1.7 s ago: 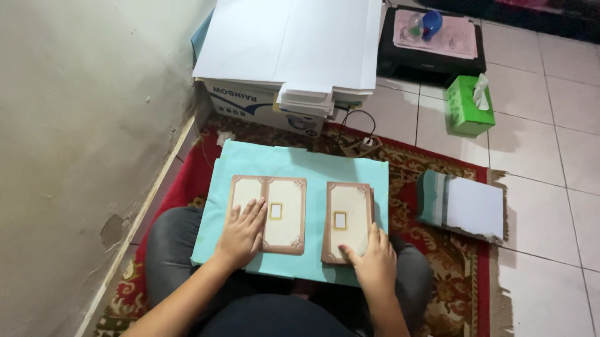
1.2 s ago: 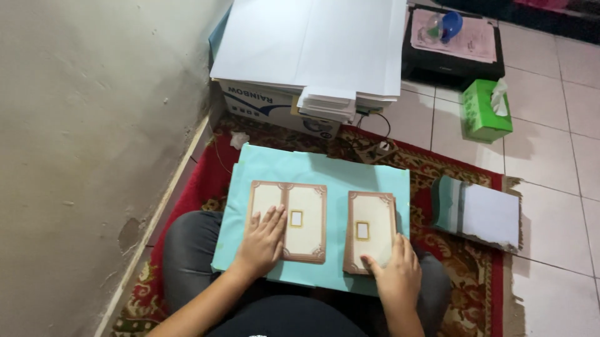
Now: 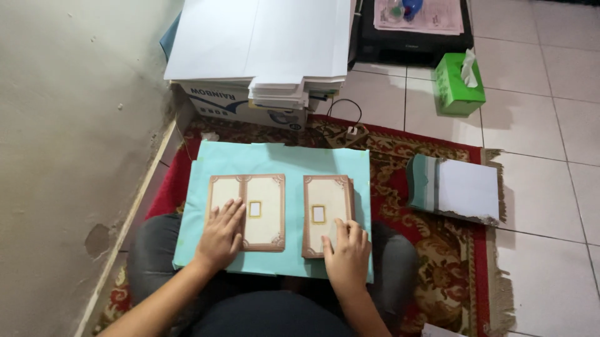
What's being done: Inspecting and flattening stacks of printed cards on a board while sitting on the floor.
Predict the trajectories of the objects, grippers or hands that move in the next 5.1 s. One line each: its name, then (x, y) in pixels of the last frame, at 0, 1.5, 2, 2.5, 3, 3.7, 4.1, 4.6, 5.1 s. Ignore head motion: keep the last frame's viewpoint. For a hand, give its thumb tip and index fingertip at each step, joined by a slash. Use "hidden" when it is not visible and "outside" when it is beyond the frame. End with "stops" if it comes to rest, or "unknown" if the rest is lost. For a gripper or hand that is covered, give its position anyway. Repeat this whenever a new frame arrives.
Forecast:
cream folded card with brown border: (327, 215) (293, 206) (289, 208) (284, 192) stops
left hand: (239, 237)/(244, 205) (279, 215)/(280, 212) (280, 217)/(271, 193) (264, 200)/(249, 181) (264, 198)/(249, 183) (267, 197)/(252, 182) (277, 171)/(279, 157) (274, 169)/(274, 155) (276, 172)/(274, 154)
right hand: (325, 238)/(337, 221) (297, 258)/(309, 195) (294, 252)/(312, 194) (299, 224)/(309, 196) (299, 222)/(306, 199) (279, 234)/(274, 203) (278, 232)/(276, 207) (278, 226)/(278, 199) (282, 201)/(278, 178)

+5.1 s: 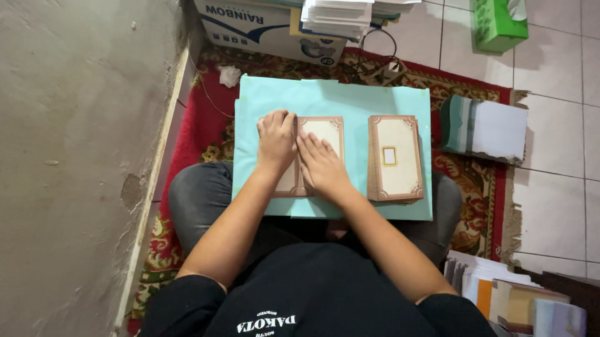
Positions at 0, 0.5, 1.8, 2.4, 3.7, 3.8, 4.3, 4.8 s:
left hand: (295, 134)/(293, 114) (294, 129)/(291, 115) (290, 163)/(287, 134) (288, 156)/(281, 129) (314, 168)/(314, 142) (310, 182)/(310, 154) (312, 148)/(304, 122) (311, 156)/(304, 129)
right hand: (300, 165)/(297, 140) (298, 151)/(298, 126) (316, 154)/(325, 127) (295, 144)/(291, 119) (320, 157)/(326, 132) stops

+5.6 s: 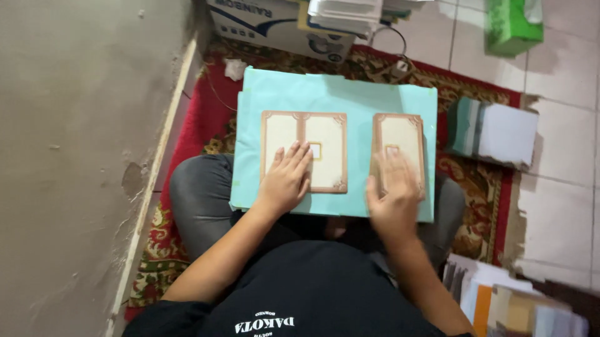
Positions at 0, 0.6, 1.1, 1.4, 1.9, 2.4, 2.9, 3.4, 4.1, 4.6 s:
cream folded card with brown border: (400, 154) (400, 154) (403, 156) (361, 156) (309, 149) (308, 149) stops
left hand: (309, 178)/(312, 151) (310, 175)/(313, 151) (308, 175)/(312, 154) (301, 173)/(307, 156) (273, 153)/(264, 134) (297, 165)/(276, 137) (304, 170)/(276, 134) (302, 170)/(276, 134) (294, 166)/(278, 134) (309, 143)/(301, 116)
right hand: (370, 178)/(377, 153) (389, 184)/(443, 159) (392, 185)/(433, 170) (377, 182)/(390, 184) (339, 164)/(355, 138) (339, 167)/(352, 140) (339, 167)/(353, 141) (326, 185)/(316, 158) (308, 142)/(299, 118) (323, 150)/(331, 126)

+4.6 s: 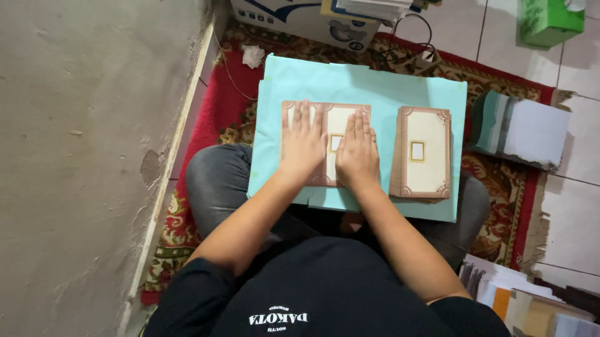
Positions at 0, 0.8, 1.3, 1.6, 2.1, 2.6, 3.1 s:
left hand: (329, 134)/(321, 106) (325, 128)/(327, 101) (319, 129)/(316, 101) (316, 126)/(314, 99) (326, 168)/(329, 141) (330, 159)/(328, 130) (334, 129)/(332, 102)
right hand: (342, 142)/(352, 117) (342, 141)/(352, 116) (319, 131)/(321, 106) (322, 153)/(325, 126) (334, 155)/(346, 128) stops

